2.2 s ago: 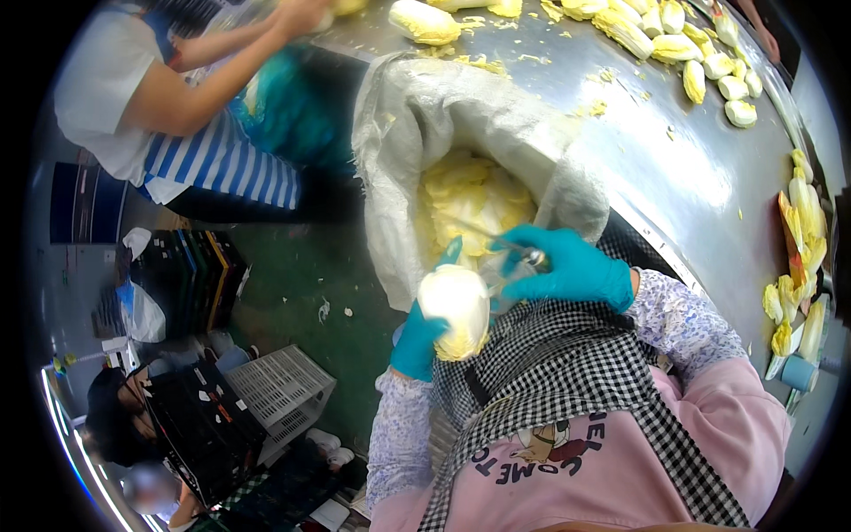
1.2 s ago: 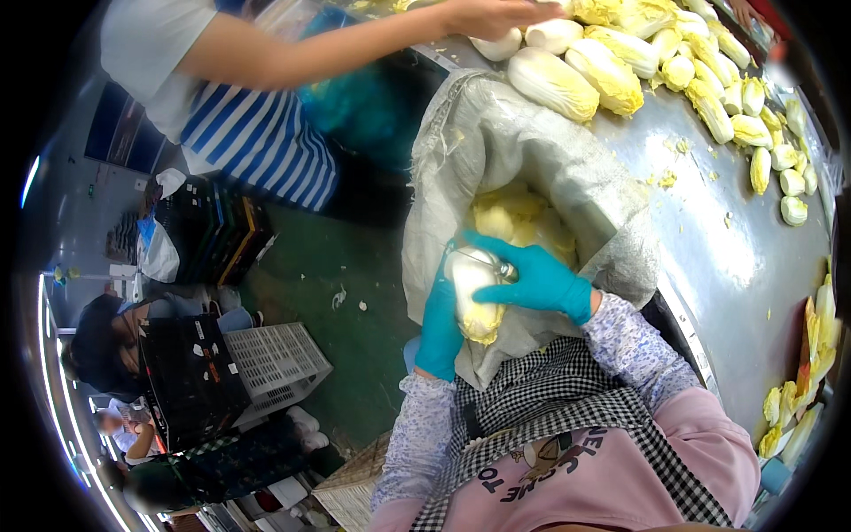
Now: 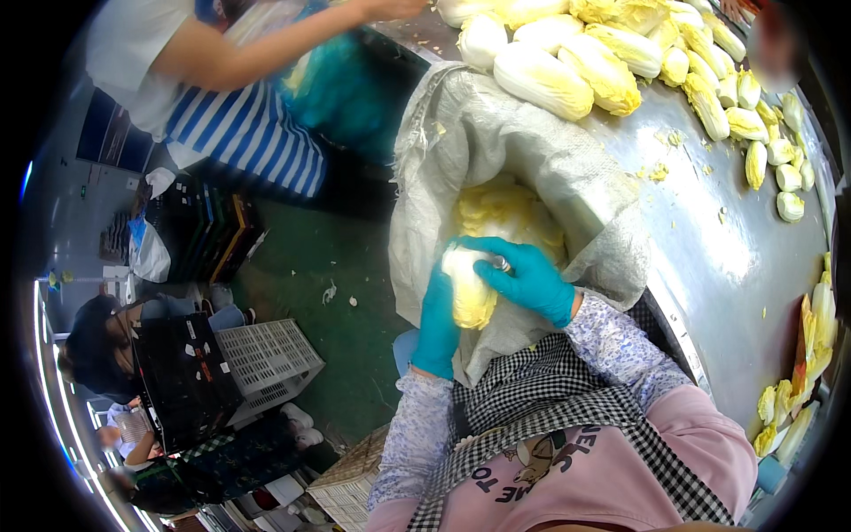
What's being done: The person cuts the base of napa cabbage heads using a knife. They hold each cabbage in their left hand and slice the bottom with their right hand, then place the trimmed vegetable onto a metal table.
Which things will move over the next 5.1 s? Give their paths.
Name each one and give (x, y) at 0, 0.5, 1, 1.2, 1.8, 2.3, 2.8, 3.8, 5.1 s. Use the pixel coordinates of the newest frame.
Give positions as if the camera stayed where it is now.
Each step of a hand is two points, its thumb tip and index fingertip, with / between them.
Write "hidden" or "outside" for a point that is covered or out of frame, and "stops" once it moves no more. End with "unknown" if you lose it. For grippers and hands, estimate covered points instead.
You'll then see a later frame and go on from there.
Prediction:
steel kitchen knife: (489, 258) (496, 221) (500, 216) (514, 207) (514, 210) (513, 204) (497, 215) (514, 202) (493, 256)
pale yellow napa cabbage: (471, 286) (460, 269) (483, 261) (487, 262) (492, 258) (501, 251) (491, 263) (505, 264) (451, 264)
left hand: (449, 278)/(455, 252) (427, 263)/(449, 244) (455, 250)/(463, 233) (467, 255)/(471, 243) (465, 246)/(469, 235) (469, 254)/(446, 233) (481, 279)/(477, 262) (466, 288)/(458, 258) (453, 265)/(452, 243)
right hand: (479, 272)/(466, 242) (502, 239)/(502, 210) (480, 262)/(485, 225) (490, 253)/(492, 223) (484, 260)/(495, 219) (489, 243)/(504, 220) (486, 259)/(484, 228) (505, 245)/(488, 237) (478, 283)/(479, 257)

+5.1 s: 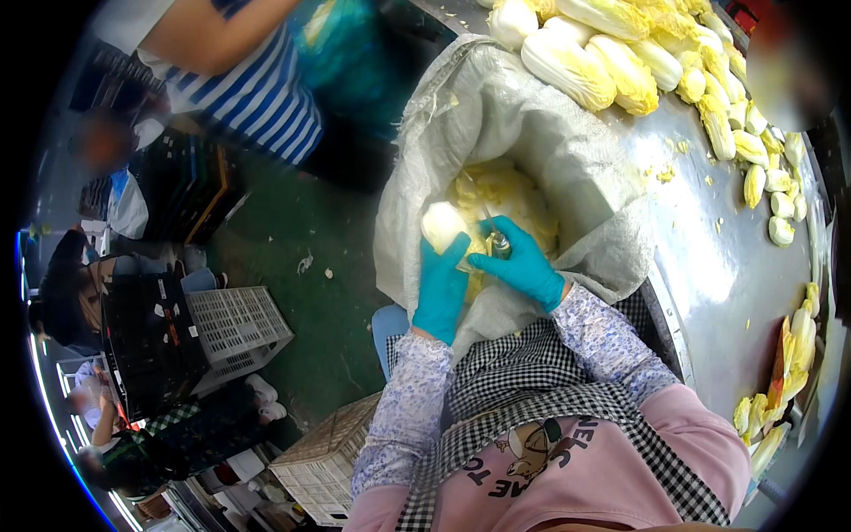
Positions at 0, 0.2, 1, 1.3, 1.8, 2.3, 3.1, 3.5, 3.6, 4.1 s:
steel kitchen knife: (493, 233) (489, 232) (485, 214) (493, 232) (505, 203) (484, 236) (517, 220) (482, 239) (475, 235) (455, 283)
pale yellow napa cabbage: (449, 235) (455, 236) (469, 247) (468, 245) (461, 263) (468, 260) (456, 275) (464, 267) (457, 272) (448, 295)
left hand: (453, 236)/(452, 216) (443, 234)/(452, 219) (465, 237)/(466, 221) (465, 241)/(456, 219) (439, 258)/(464, 244) (464, 252)/(460, 231) (421, 259)/(459, 246) (459, 263)/(464, 244) (451, 269)/(458, 247) (457, 305)/(456, 271)
right hand: (476, 259)/(478, 232) (485, 252)/(493, 238) (478, 253)/(481, 225) (487, 256)/(484, 214) (501, 228)/(510, 201) (483, 266)/(476, 222) (500, 235)/(511, 207) (475, 275)/(473, 244) (477, 274)/(472, 246) (491, 291)/(481, 273)

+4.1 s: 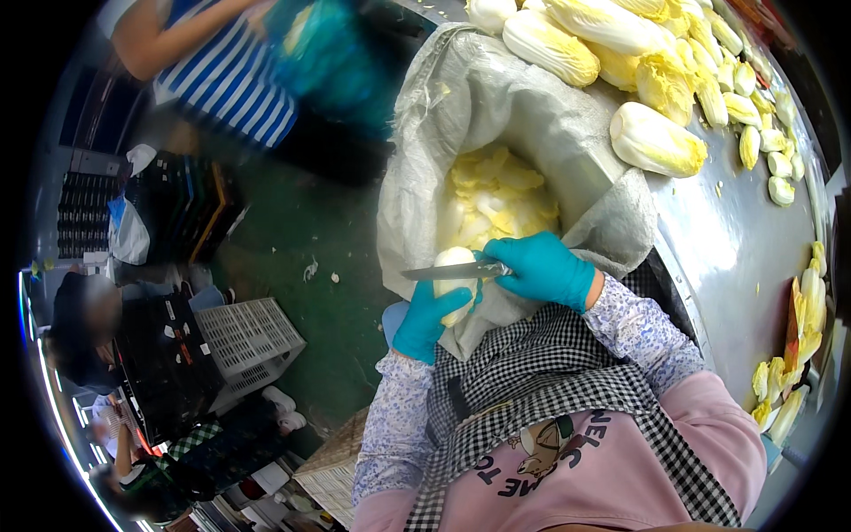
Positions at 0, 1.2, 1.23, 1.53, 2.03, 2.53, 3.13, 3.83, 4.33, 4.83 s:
steel kitchen knife: (460, 271) (508, 256) (506, 249) (499, 232) (499, 234) (497, 220) (493, 210) (509, 194) (540, 187) (518, 208)
pale yellow napa cabbage: (455, 285) (466, 291) (466, 288) (467, 278) (467, 259) (452, 253) (475, 255) (487, 246) (494, 232) (491, 240)
left hand: (464, 293)/(460, 260) (475, 310)/(479, 270) (476, 310)/(480, 268) (446, 266)/(467, 246) (445, 260)/(450, 229) (429, 247)/(443, 228) (471, 256)/(468, 229) (469, 234)/(479, 219) (457, 217)/(472, 207) (504, 257)/(478, 212)
right hand: (497, 276)/(485, 259) (529, 267)/(531, 260) (534, 264)/(536, 259) (491, 270)/(480, 235) (484, 269)/(477, 228) (494, 249)/(497, 235) (486, 259)/(481, 220) (495, 243)/(499, 211) (504, 235)/(516, 199) (490, 256)/(494, 208)

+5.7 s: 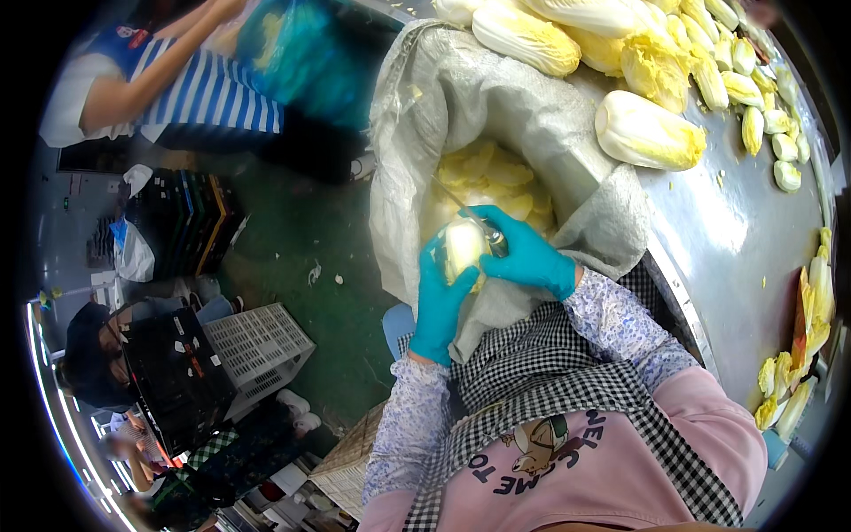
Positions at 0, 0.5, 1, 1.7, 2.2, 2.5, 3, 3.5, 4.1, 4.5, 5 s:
steel kitchen knife: (476, 219) (488, 197) (472, 243) (489, 206) (520, 271) (658, 183) (686, 134) (683, 115) (587, 206) (504, 261) (449, 320)
pale yellow napa cabbage: (464, 253) (449, 255) (455, 255) (441, 296) (445, 285) (621, 225) hidden hidden hidden hidden hidden
pale yellow napa cabbage: (649, 132) (649, 132) (649, 132) (649, 132) (649, 132) (649, 132) (638, 138) (611, 133) (566, 185) (466, 313) (452, 311)
left hand: (471, 264)/(447, 230) (426, 265)/(447, 241) (454, 264)/(447, 238) (417, 302)/(451, 253) (401, 277)/(447, 238) (511, 290)/(534, 229) (519, 274)/(535, 248) (558, 154)/(581, 172) (537, 191)/(532, 159) (464, 324)/(462, 276) (477, 330)/(443, 284)
right hand: (482, 260)/(466, 213) (486, 238)/(488, 194) (472, 271)/(455, 227) (505, 244)/(508, 214) (503, 292)/(508, 265) (632, 227)/(603, 227) (682, 183)/(691, 114) (673, 154)/(662, 159) (595, 253)/(601, 185) (534, 296)/(538, 267) (500, 323)/(499, 305)

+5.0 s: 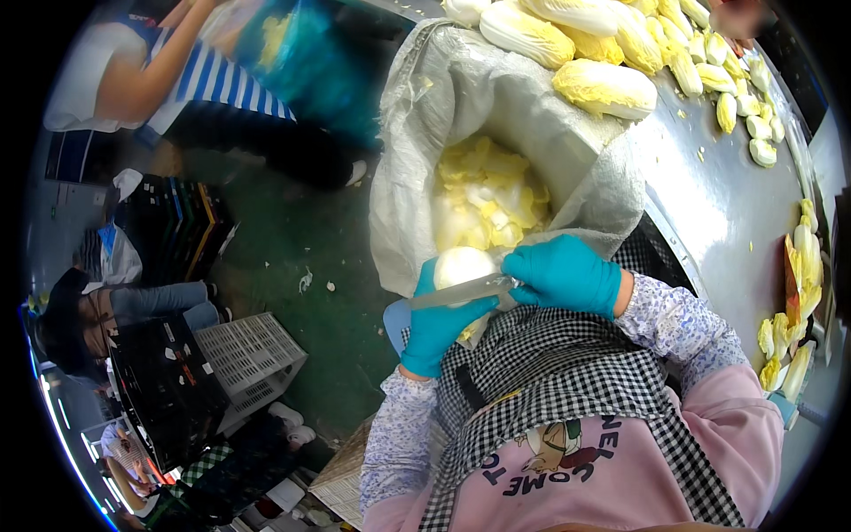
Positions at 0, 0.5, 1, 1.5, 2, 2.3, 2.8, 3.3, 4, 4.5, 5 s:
steel kitchen knife: (465, 291) (474, 284) (520, 254) (495, 212) (493, 186) (489, 191) (497, 177) (497, 164) (492, 181) stops
pale yellow napa cabbage: (465, 286) (471, 290) (480, 298) (466, 236) (455, 224) (460, 231) (470, 217) (471, 214) (472, 231) (473, 231) (448, 237)
left hand: (494, 300)/(456, 259) (497, 306)/(459, 261) (503, 316)/(472, 266) (493, 250)/(449, 208) (461, 228)/(438, 203) (458, 225)/(443, 206) (446, 219)/(441, 203) (460, 215)/(460, 207) (440, 228)/(435, 220) (447, 230)/(458, 217) (434, 233)/(443, 222)
right hand: (516, 291)/(513, 273) (521, 285)/(517, 268) (531, 263)/(535, 256) (479, 237)/(470, 194) (479, 202)/(476, 163) (481, 211)/(469, 181) (488, 200)/(479, 200) (486, 210)/(482, 175) (480, 212)/(475, 193) (487, 215)/(476, 189) (493, 205)/(487, 177)

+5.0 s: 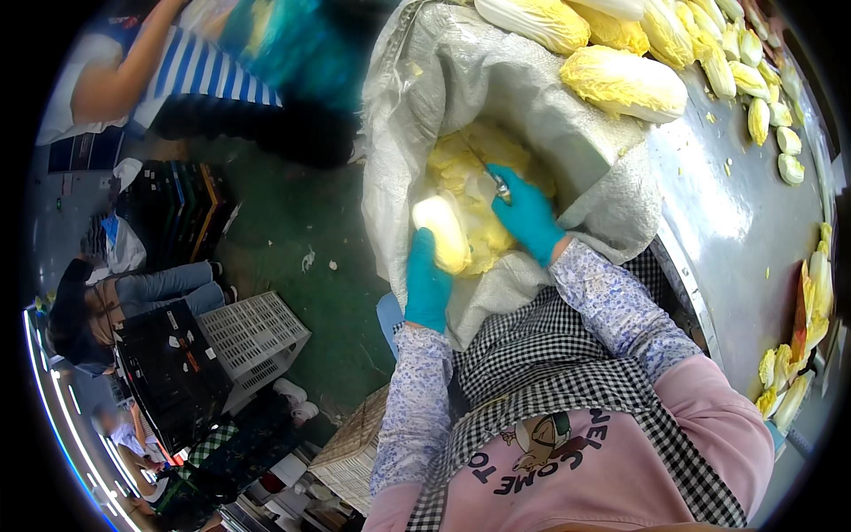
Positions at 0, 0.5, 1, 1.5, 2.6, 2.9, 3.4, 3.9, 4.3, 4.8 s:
steel kitchen knife: (488, 169) (462, 203) (471, 211) (455, 208) (465, 225) (459, 214) (462, 208) (478, 173) (452, 213) (442, 226)
pale yellow napa cabbage: (441, 234) (457, 240) (449, 243) (454, 246) (458, 247) (462, 252) (458, 240) (432, 232) stops
left hand: (424, 234)/(436, 218) (452, 240)/(438, 216) (444, 240)/(441, 222) (440, 242)/(442, 221) (450, 244)/(447, 219) (453, 246)/(450, 222) (451, 233)/(448, 215) (407, 233)/(416, 215) (405, 232)/(412, 217) (419, 230)/(422, 213)
right hand: (491, 202)/(485, 170) (471, 246)/(459, 198) (474, 237)/(461, 199) (465, 251)/(455, 195) (467, 257)/(450, 206) (476, 252)/(456, 207) (470, 242)/(458, 201) (491, 197)/(492, 165) (465, 237)/(464, 216) (456, 250)/(460, 220)

